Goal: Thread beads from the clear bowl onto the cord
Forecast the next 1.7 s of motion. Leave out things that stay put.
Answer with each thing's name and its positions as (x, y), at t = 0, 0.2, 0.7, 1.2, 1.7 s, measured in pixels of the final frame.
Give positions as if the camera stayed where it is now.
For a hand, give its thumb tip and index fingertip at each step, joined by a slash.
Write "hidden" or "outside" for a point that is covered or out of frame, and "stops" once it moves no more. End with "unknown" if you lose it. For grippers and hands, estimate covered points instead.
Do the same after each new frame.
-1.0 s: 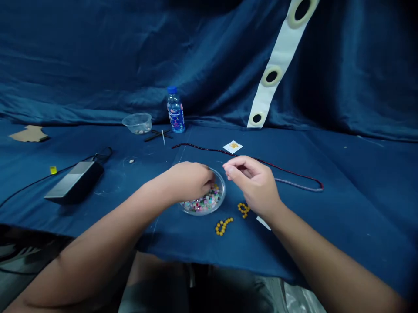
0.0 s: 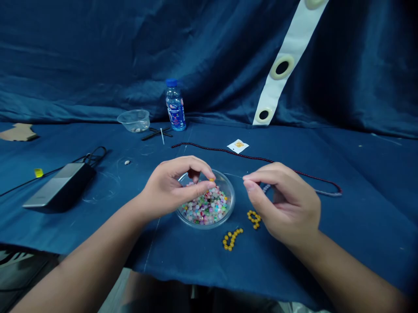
thin clear beading cord: (239, 177) (238, 184) (234, 186) stops
right hand: (249, 182)/(246, 185) (247, 188)/(242, 191) (243, 191)/(237, 194) stops

